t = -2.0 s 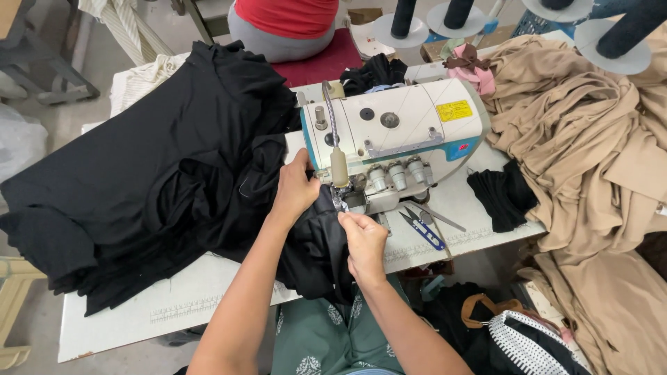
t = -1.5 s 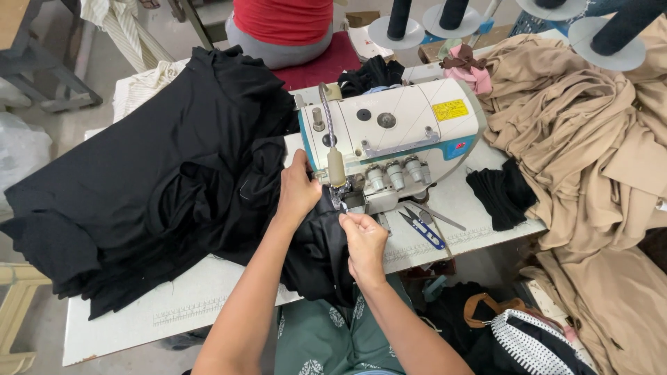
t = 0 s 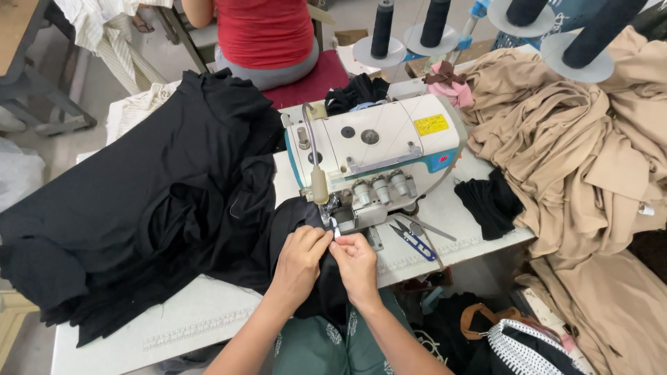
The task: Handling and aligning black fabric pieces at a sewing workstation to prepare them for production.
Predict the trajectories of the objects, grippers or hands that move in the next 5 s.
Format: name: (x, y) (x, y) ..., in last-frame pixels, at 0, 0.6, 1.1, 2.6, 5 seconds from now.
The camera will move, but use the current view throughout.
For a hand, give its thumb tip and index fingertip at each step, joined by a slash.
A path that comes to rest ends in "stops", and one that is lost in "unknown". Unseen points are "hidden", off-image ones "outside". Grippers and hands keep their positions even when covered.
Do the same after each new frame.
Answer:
black garment: (297, 258) (301, 254) (308, 258) (321, 238) (305, 249)
left hand: (323, 245)/(333, 234) (319, 233)/(327, 228) (314, 226)/(321, 231) (392, 256)/(390, 265) unknown
right hand: (334, 243)/(337, 241) (331, 237)/(337, 240) (330, 232)/(336, 234) (375, 265)/(394, 267) (331, 292)/(341, 253)

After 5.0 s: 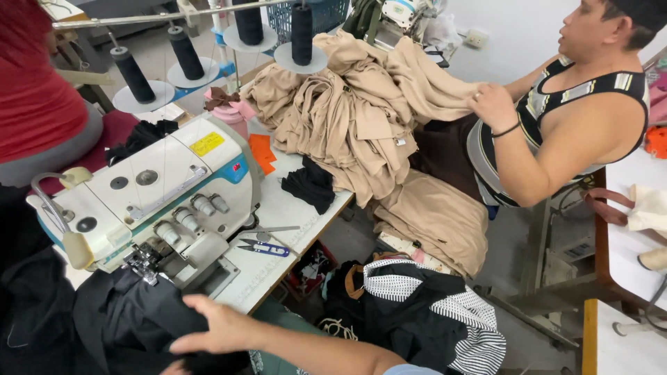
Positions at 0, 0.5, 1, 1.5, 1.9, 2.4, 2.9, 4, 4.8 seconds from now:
black garment: (127, 325) (134, 324) (135, 332) (149, 334) (115, 370) outside (126, 370) (121, 374) (129, 374)
black fabric band: (175, 310) (186, 324) (189, 325) (196, 318) (194, 323) (196, 321) (197, 320) (196, 305) (198, 307)
right hand: (176, 349)/(188, 303) (209, 370)/(238, 355) (222, 365)/(245, 347) (192, 338)/(197, 310) outside (214, 323)/(215, 315) (221, 321)/(216, 315) (212, 303)/(210, 301) (217, 306)/(213, 302)

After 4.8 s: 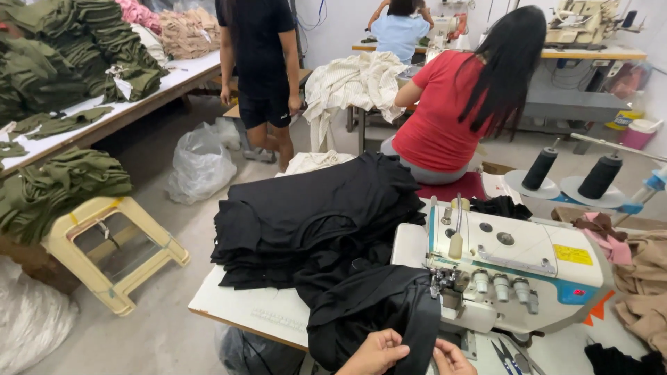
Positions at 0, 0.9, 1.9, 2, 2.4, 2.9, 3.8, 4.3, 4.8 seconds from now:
black garment: (363, 315) (359, 312) (363, 314) (366, 314) (368, 315) (372, 308) (375, 308) (375, 308) (383, 308)
left hand: (408, 346)/(399, 346) (402, 338)/(399, 335) (404, 328)/(408, 328) (407, 329)/(410, 329) (408, 328)/(401, 337) (408, 340)/(414, 334) (416, 338)/(405, 324) (425, 298)/(430, 291) (375, 295)/(365, 271)

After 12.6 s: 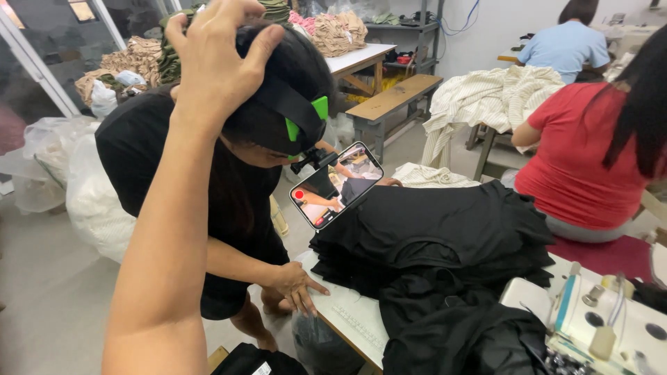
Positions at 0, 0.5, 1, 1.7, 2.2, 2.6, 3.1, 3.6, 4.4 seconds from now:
black garment: (464, 344) (466, 365) (474, 366) (454, 359) (452, 356) (457, 360) (455, 357) stops
left hand: (273, 30)/(259, 18) outside outside outside outside outside outside outside outside

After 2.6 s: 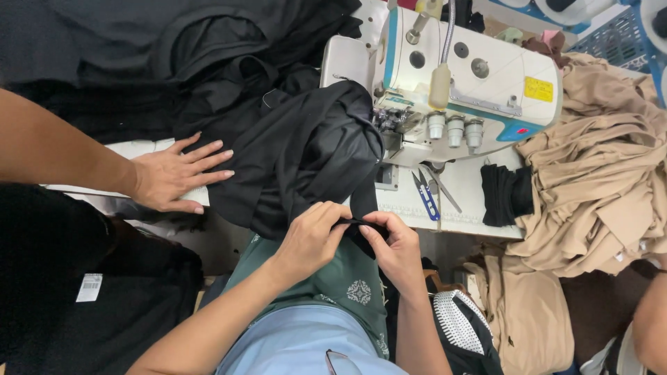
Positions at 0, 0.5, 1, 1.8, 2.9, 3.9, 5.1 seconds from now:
left hand: (344, 224)/(352, 218) (344, 225)/(344, 228) (341, 225)/(347, 224) (302, 192)/(318, 189) (309, 198)/(308, 192) (265, 218)/(271, 218) (221, 206)/(232, 199)
right hand: (365, 227)/(365, 217) (360, 228)/(363, 220) (352, 231)/(349, 228) (393, 243)/(390, 249) (402, 239)/(399, 239) (398, 243)/(394, 246) (381, 242)/(377, 246)

